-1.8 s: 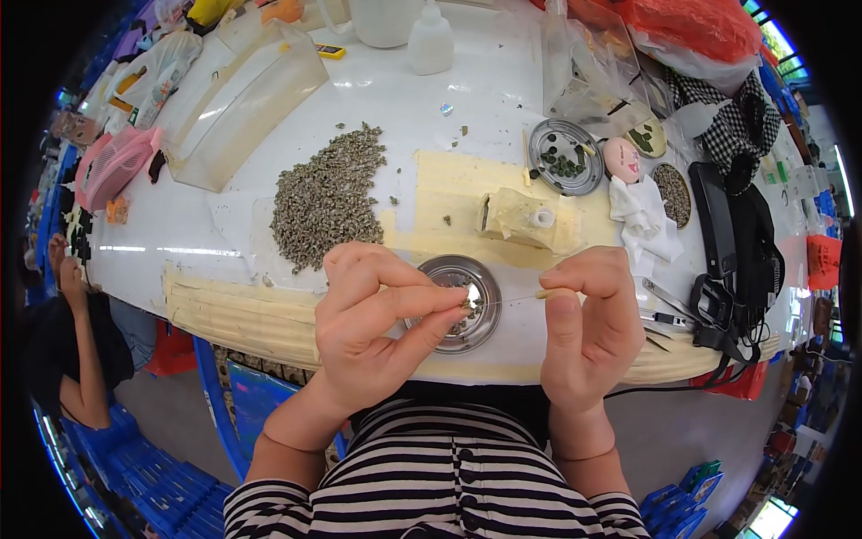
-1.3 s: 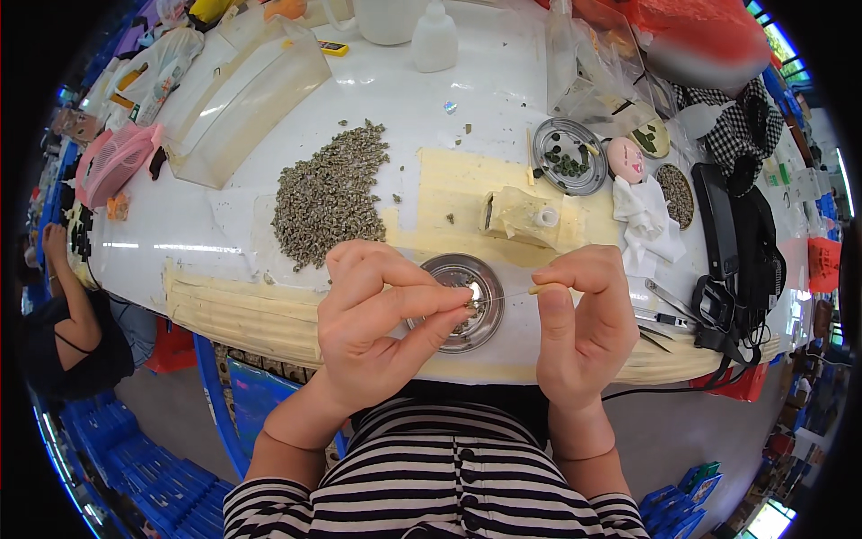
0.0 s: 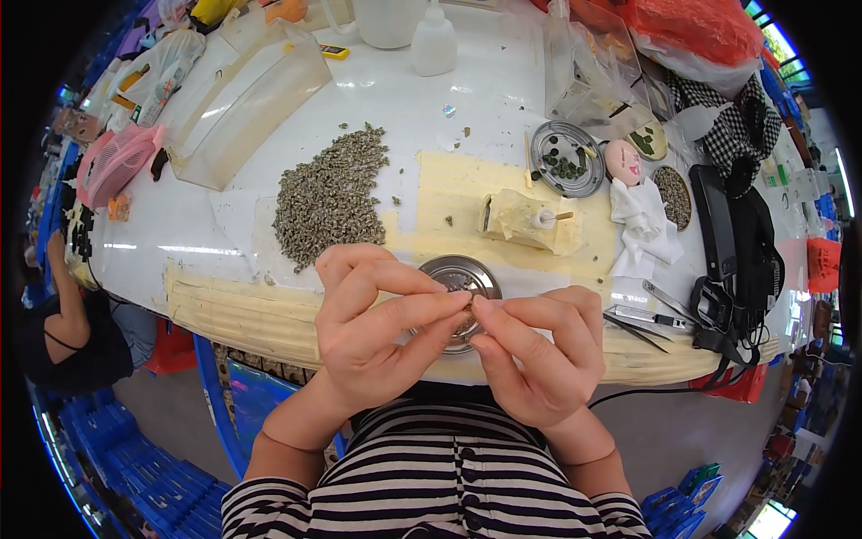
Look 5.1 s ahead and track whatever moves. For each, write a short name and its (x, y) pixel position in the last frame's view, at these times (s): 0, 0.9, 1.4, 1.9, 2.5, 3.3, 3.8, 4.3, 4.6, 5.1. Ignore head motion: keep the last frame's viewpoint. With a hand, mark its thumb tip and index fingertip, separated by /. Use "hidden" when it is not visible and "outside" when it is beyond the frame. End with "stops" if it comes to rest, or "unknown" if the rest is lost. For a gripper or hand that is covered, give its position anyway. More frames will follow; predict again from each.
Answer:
small metal piece: (470, 305) (480, 323) (474, 316) (471, 309) (472, 308) (474, 309) (483, 320) (475, 315) (478, 316) (471, 311)

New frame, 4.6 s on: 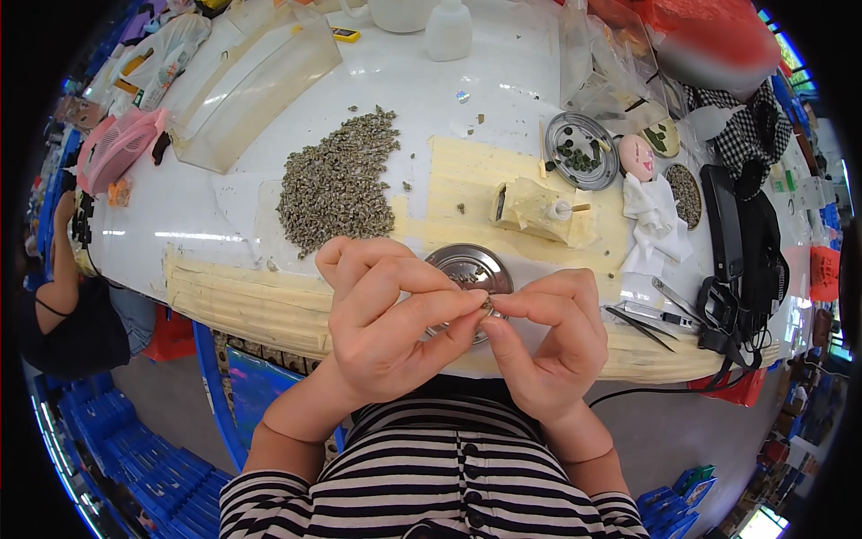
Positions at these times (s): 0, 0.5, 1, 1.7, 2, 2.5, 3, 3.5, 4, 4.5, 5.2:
left hand: (465, 312)/(474, 296) (461, 309)/(470, 297) (462, 307)/(475, 292) (462, 322)/(478, 302) (461, 324)/(476, 305) (467, 323)/(483, 306) (470, 314)/(480, 302) (473, 309)/(483, 296) (470, 307)/(480, 293) (425, 307)/(436, 287) outside
right hand: (477, 323)/(497, 299) (472, 319)/(492, 291) (474, 326)/(490, 304) (473, 332)/(490, 308) (478, 317)/(494, 298) (491, 311)/(501, 308) (498, 298)/(503, 293) (501, 304)/(510, 302) (498, 305)/(503, 295) (506, 304)/(522, 303) (519, 307)/(531, 307)

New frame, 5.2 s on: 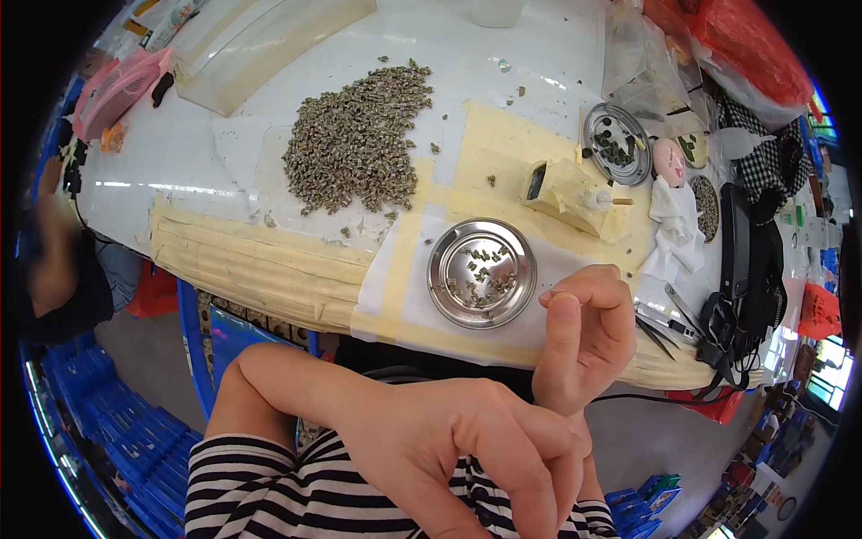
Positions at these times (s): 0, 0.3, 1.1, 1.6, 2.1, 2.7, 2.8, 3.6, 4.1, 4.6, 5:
small metal piece: hidden hidden hidden hidden hidden hidden hidden hidden hidden (505, 272) (533, 283)
left hand: outside outside outside/(413, 522) (370, 256)/(367, 234) (362, 211)/(359, 191) (350, 235)/(350, 214) (349, 247)/(350, 226) (361, 399)/(376, 372) (424, 339)/(396, 320) (482, 289)/(494, 258) (512, 295)/(519, 270)
right hand: (542, 296)/(554, 298) (548, 298)/(560, 301) (580, 290)/(578, 292) (566, 291)/(568, 289) (530, 302)/(542, 307) (525, 339)/(541, 330) (530, 343)/(544, 332) (397, 280)/(381, 259) (468, 252)/(459, 228) (515, 281)/(528, 257) (544, 293)/(556, 274)

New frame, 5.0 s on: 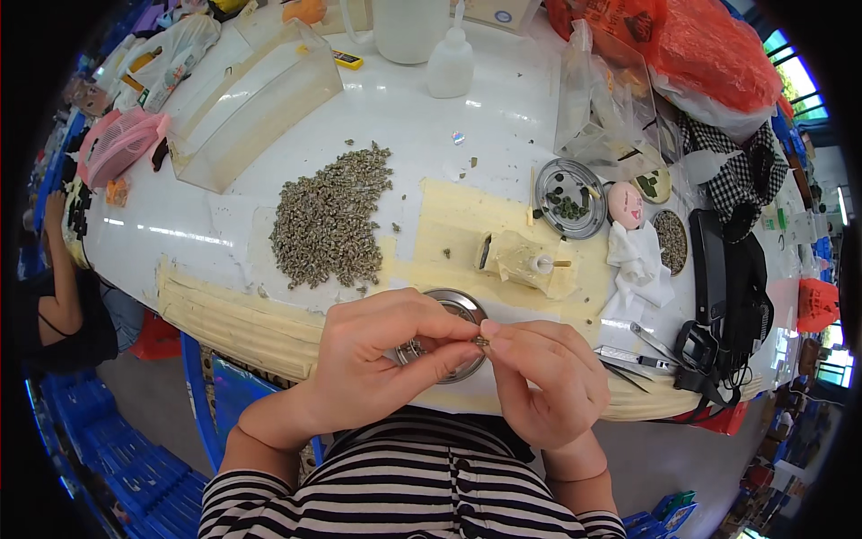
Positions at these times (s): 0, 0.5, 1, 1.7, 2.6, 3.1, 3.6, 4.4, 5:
small metal piece: (481, 342) (470, 332) (476, 339) (480, 358) (474, 341) (480, 344) (476, 347) (421, 321) hidden
left hand: (465, 353)/(467, 333) (454, 339)/(456, 325) (459, 345)/(464, 330) (461, 361)/(470, 348) (458, 346)/(463, 333) (461, 350)/(472, 333) (458, 353)/(468, 337) (401, 333)/(410, 314) (364, 218)/(364, 205)
right hand: (496, 349)/(496, 336) (493, 349)/(496, 325) (483, 350)/(487, 329) (483, 358)/(482, 352) (477, 351)/(478, 327) (482, 351)/(486, 333) (490, 351)/(495, 330) (498, 347)/(499, 331) (497, 352)/(497, 337)

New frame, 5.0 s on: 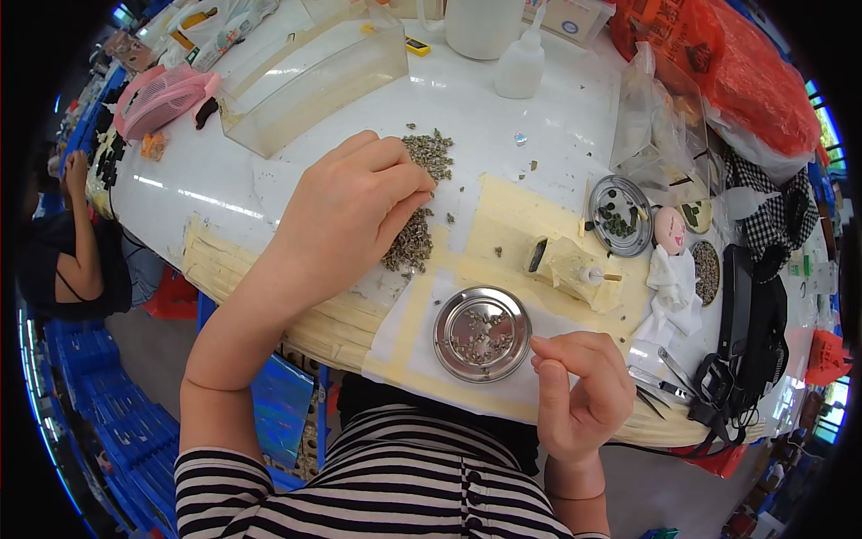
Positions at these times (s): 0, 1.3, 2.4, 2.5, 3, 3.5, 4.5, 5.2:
left hand: (420, 202)/(422, 189) (482, 254)/(498, 243) (506, 313)/(495, 293) (507, 338)/(491, 307) (506, 360)/(520, 337) (505, 357)/(530, 342) (505, 345)/(516, 334) (501, 338)/(515, 324)

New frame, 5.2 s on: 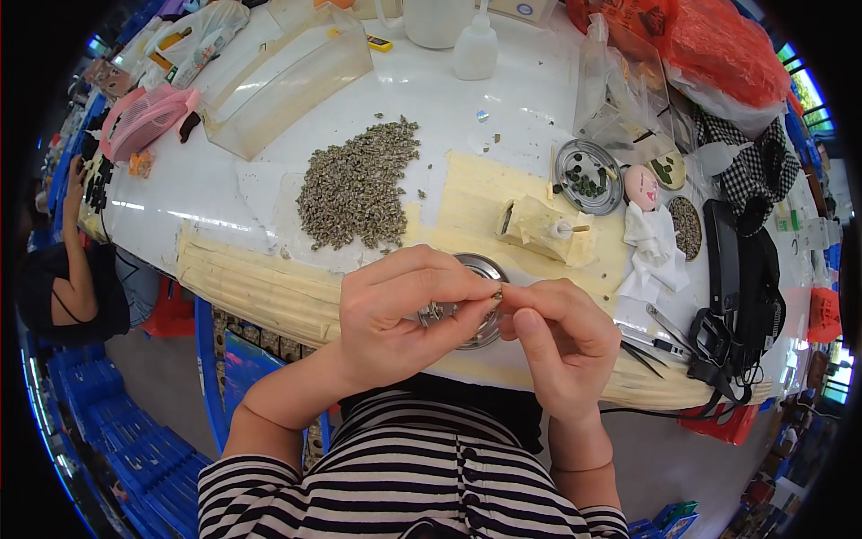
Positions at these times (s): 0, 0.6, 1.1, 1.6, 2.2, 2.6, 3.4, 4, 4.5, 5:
small metal piece: (497, 295) (485, 288) (419, 275) hidden hidden hidden hidden hidden hidden hidden
small metal piece: hidden hidden hidden (401, 243) (453, 301) (495, 327) (481, 303) (488, 308) (496, 309) (484, 295)
left hand: (479, 302)/(488, 284) (468, 304)/(476, 281) (404, 289)/(412, 271) (384, 249)/(382, 238) (437, 306)/(435, 296) (481, 337)/(489, 314) (465, 310)/(471, 294) (468, 318)/(471, 301) (477, 324)/(486, 304) (470, 306)/(467, 285)
right hand: (509, 318)/(504, 287) (541, 309)/(520, 276) (543, 305)/(522, 286) (539, 307)/(518, 291) (510, 313)/(497, 301) (499, 325)/(492, 327) (497, 322)/(487, 297) (488, 316)/(497, 298) (494, 307)/(503, 300) (495, 320)/(497, 287)

